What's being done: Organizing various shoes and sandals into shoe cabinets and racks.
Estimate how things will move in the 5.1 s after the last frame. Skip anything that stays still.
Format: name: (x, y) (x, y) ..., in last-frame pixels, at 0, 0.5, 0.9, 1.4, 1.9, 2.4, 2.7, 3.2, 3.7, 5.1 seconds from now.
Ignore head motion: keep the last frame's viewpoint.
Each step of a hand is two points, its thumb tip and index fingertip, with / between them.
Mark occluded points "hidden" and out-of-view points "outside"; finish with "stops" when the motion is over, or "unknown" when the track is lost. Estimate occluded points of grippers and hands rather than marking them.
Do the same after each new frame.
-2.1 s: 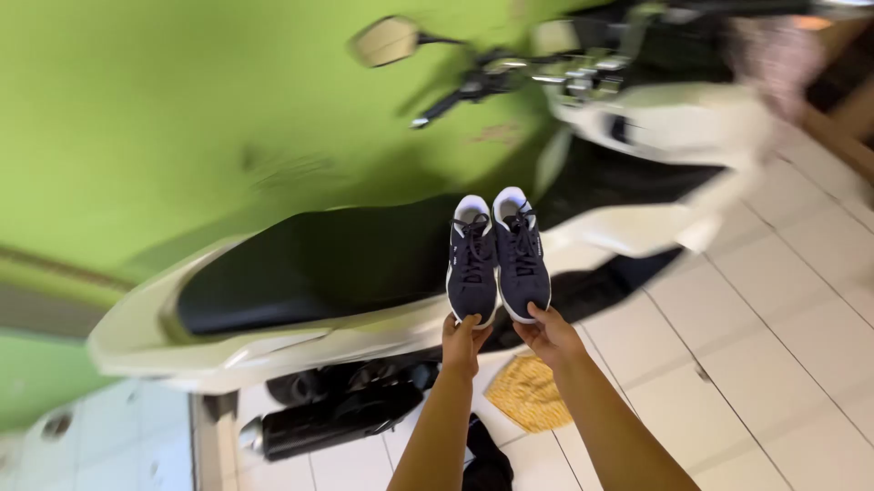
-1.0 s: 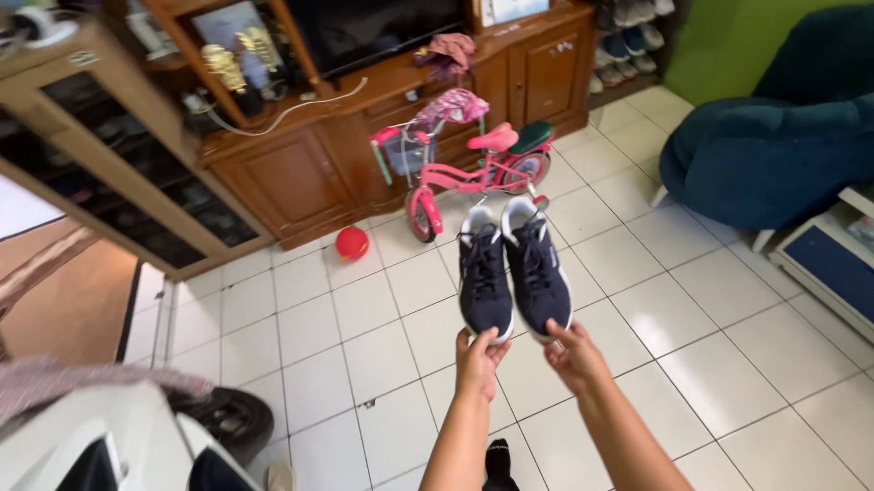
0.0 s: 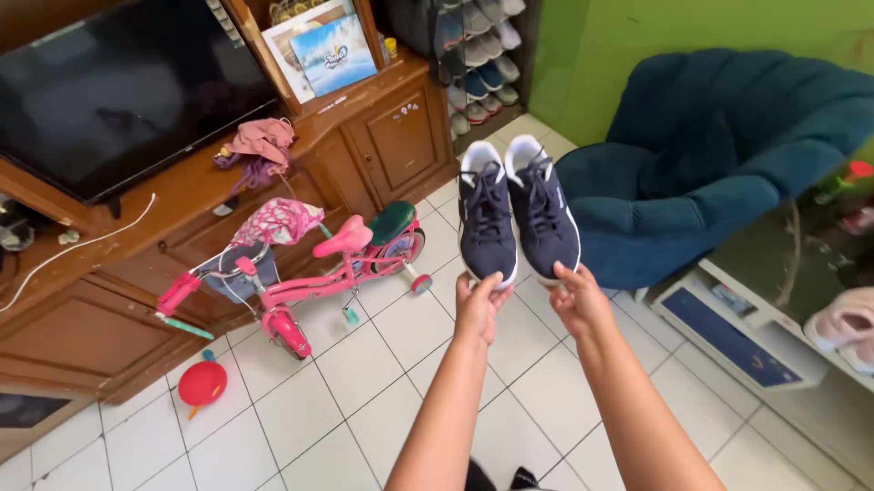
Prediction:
navy sneaker with white sole: (486, 218) (500, 116) (508, 61) (512, 6) outside outside outside outside outside (441, 1)
navy sneaker with white sole: (542, 213) (547, 100) (547, 41) outside outside outside outside outside outside outside
left hand: (497, 275)/(481, 265) (510, 166)/(496, 163) (513, 104)/(503, 107) (517, 48)/(510, 51) outside/(494, 2) outside outside outside outside outside
right hand: (558, 262)/(558, 255) (559, 151)/(559, 151) (557, 94)/(557, 97) (559, 32)/(562, 35) outside outside outside outside outside outside

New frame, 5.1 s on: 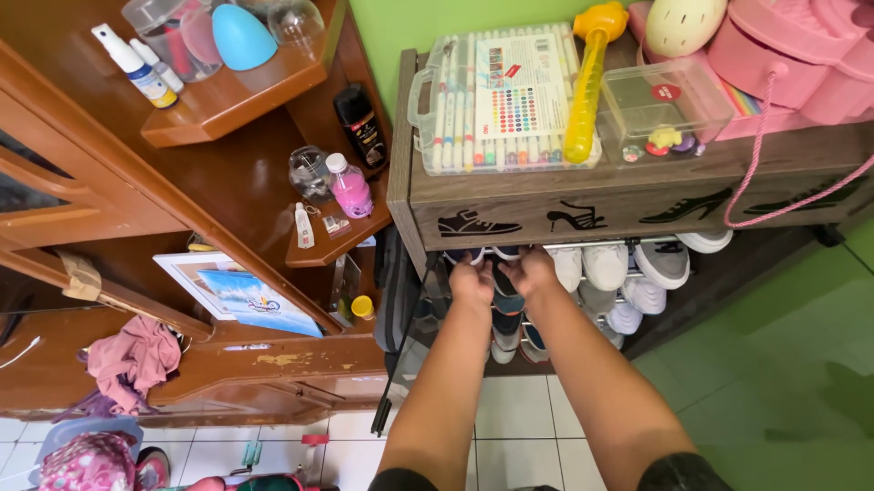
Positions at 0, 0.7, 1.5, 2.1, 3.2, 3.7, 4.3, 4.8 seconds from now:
navy sneaker with white sole: (463, 256) (438, 237) (438, 237) (438, 237) hidden hidden hidden hidden
navy sneaker with white sole: (508, 252) (481, 231) (481, 231) (481, 231) hidden hidden hidden hidden
left hand: (466, 251)/(469, 246) (477, 261)/(458, 257) (450, 381)/(460, 376) outside outside outside outside outside
right hand: (521, 245)/(524, 230) (521, 256)/(512, 260) (509, 378)/(498, 380) outside outside outside outside outside

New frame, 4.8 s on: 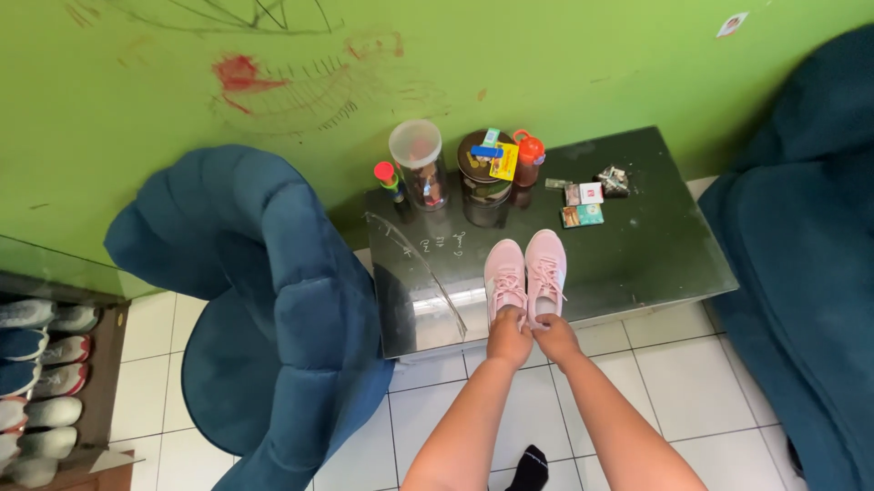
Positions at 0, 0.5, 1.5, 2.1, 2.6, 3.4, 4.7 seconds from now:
pink sneaker: (505, 280) (511, 260) (365, 245) outside outside outside outside
pink sneaker: (546, 276) (551, 253) (452, 224) (158, 454) outside outside outside
left hand: (525, 327)/(522, 311) (512, 321)/(517, 310) (431, 292)/(423, 272) outside outside outside outside
right hand: (532, 330)/(539, 318) (541, 314)/(543, 288) (466, 304)/(466, 266) outside/(229, 486) outside outside outside

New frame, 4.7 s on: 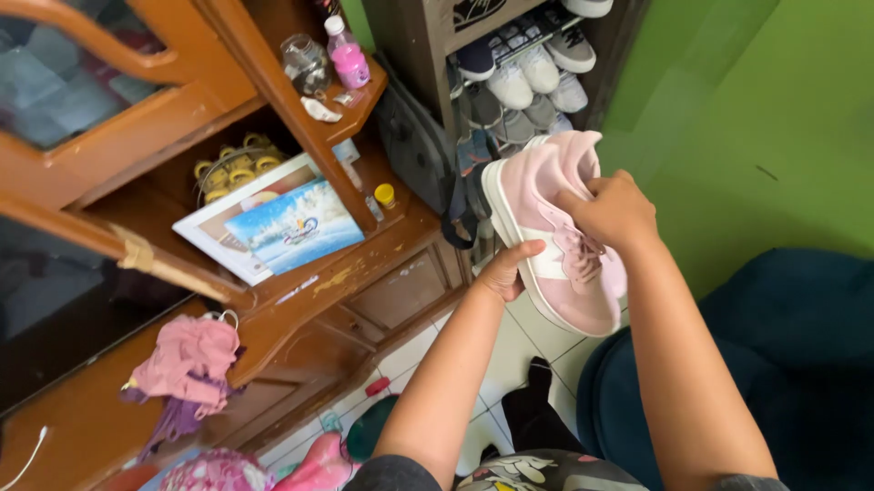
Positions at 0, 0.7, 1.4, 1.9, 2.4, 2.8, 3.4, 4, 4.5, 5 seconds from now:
pink sneaker: (590, 170) (591, 121) (526, 83) (560, 29) (574, 19) (565, 35) outside stops
pink sneaker: (553, 245) (564, 123) (483, 64) (540, 11) outside outside (562, 4) outside stops
glass cabinet door: (471, 177) (471, 177) (471, 177) (471, 177) (471, 177) (471, 177) (471, 177) (471, 177) (471, 177) (523, 93)
left hand: (540, 244)/(550, 225) (506, 175)/(531, 156) (466, 126)/(483, 121) (490, 86)/(506, 89) (511, 80)/(516, 78) (511, 87)/(512, 84) (494, 90)/(496, 86) (500, 97)/(491, 99) (520, 93)/(505, 87) (546, 69)/(534, 45)
right hand: (559, 198)/(583, 201) (600, 152)/(623, 150) (559, 133)/(549, 137) (567, 79)/(558, 77) (561, 68)/(549, 77) (553, 62)/(546, 69) (551, 64)/(541, 79) (521, 87)/(512, 85) (554, 66)/(553, 54) (540, 84)/(533, 70)

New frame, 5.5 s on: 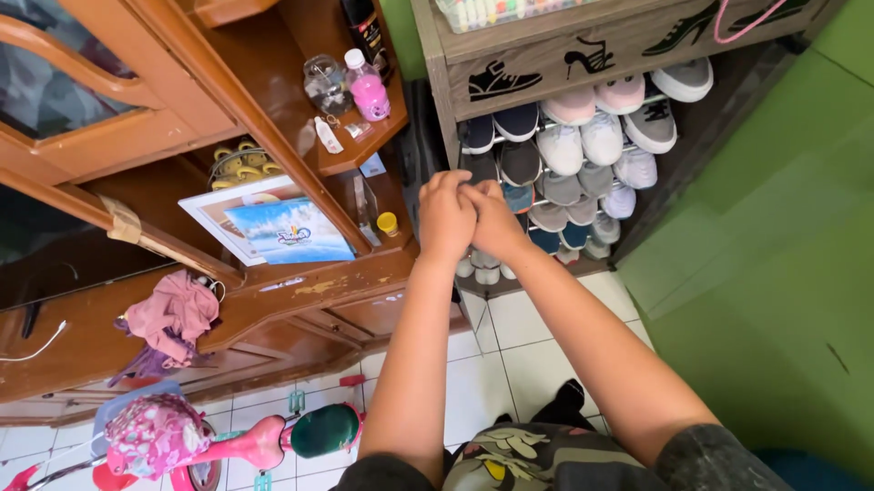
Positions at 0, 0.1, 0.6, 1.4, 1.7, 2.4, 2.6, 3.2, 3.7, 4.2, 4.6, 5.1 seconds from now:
glass cabinet door: (471, 259) (472, 258) (504, 227) (506, 214) (503, 211) (510, 203) stops
glass cabinet door: (751, 184) (751, 184) (751, 184) (751, 184) (751, 184) (751, 184) (751, 184) (725, 227) (652, 211) (660, 161) (675, 154) (683, 155)
left hand: (458, 194)/(467, 177) (462, 193)/(473, 176) (540, 202)/(550, 171) (554, 209)/(561, 146) (547, 204)/(565, 144) (554, 189)/(565, 130) (595, 195)/(608, 131) (674, 236)/(690, 182) (621, 213)/(627, 172) (589, 190)/(592, 145) (590, 192)/(596, 135) (583, 183)/(604, 133)
right hand: (457, 215)/(456, 188) (462, 209)/(460, 183) (554, 189)/(561, 178) (580, 152)/(597, 151) (577, 144)/(598, 141) (574, 140)/(605, 136) (635, 154)/(667, 132) (781, 223)/(840, 190) (682, 180)/(688, 169) (618, 143)/(622, 126) (611, 139)/(620, 123) (612, 132)/(631, 138)

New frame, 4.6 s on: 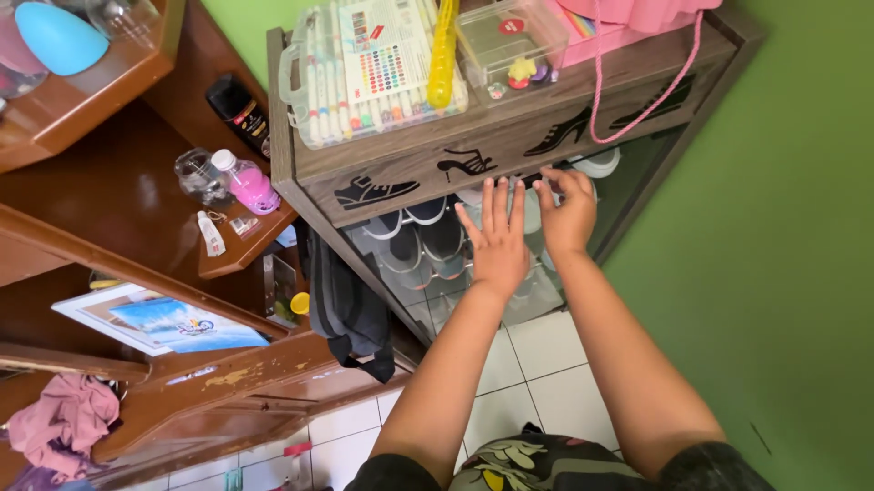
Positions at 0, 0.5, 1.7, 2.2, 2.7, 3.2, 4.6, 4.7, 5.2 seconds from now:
glass cabinet door: (601, 205) (611, 205) (575, 233) (575, 233) hidden hidden hidden hidden hidden
left hand: (515, 241)/(517, 184) (509, 230)/(526, 181) (471, 262)/(460, 226) (250, 393)/(228, 379) outside outside outside outside outside
right hand: (535, 186)/(543, 170) (537, 178)/(557, 185) (479, 226)/(484, 234) (254, 387)/(253, 384) outside outside outside outside outside

